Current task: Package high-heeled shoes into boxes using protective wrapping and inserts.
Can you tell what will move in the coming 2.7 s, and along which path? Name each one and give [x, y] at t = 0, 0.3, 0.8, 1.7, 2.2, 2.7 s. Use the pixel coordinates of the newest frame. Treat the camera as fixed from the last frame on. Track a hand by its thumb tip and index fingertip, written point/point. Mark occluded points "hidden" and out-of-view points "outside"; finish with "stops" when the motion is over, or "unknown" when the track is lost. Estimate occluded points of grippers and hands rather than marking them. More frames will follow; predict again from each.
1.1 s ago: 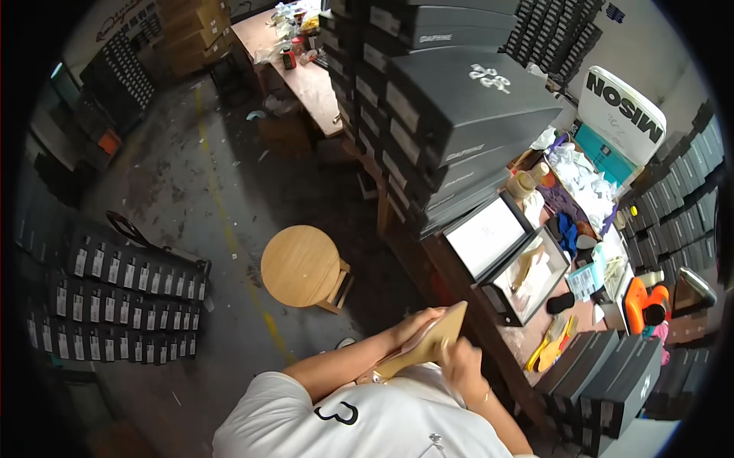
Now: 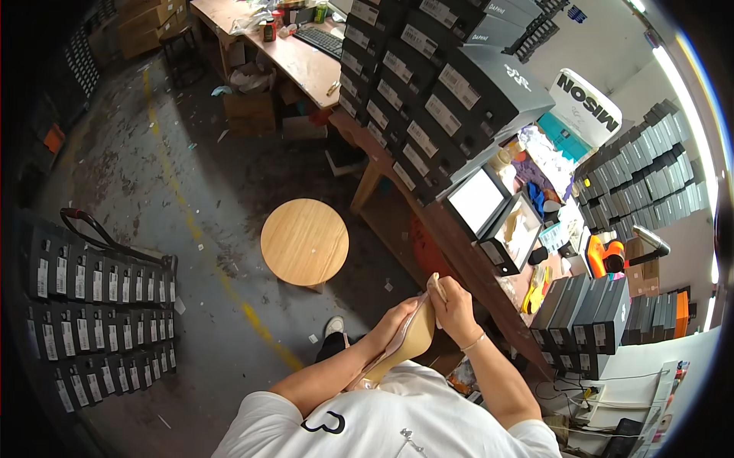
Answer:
small beige cleaning eraser: [435, 285] [435, 294] [441, 313] [408, 354] [414, 341] [429, 341]
right hand: [425, 306]/[428, 302] [425, 314]/[430, 312] [433, 329]/[437, 325] [415, 330]/[424, 331] [417, 337]/[422, 337] [426, 347]/[427, 342]

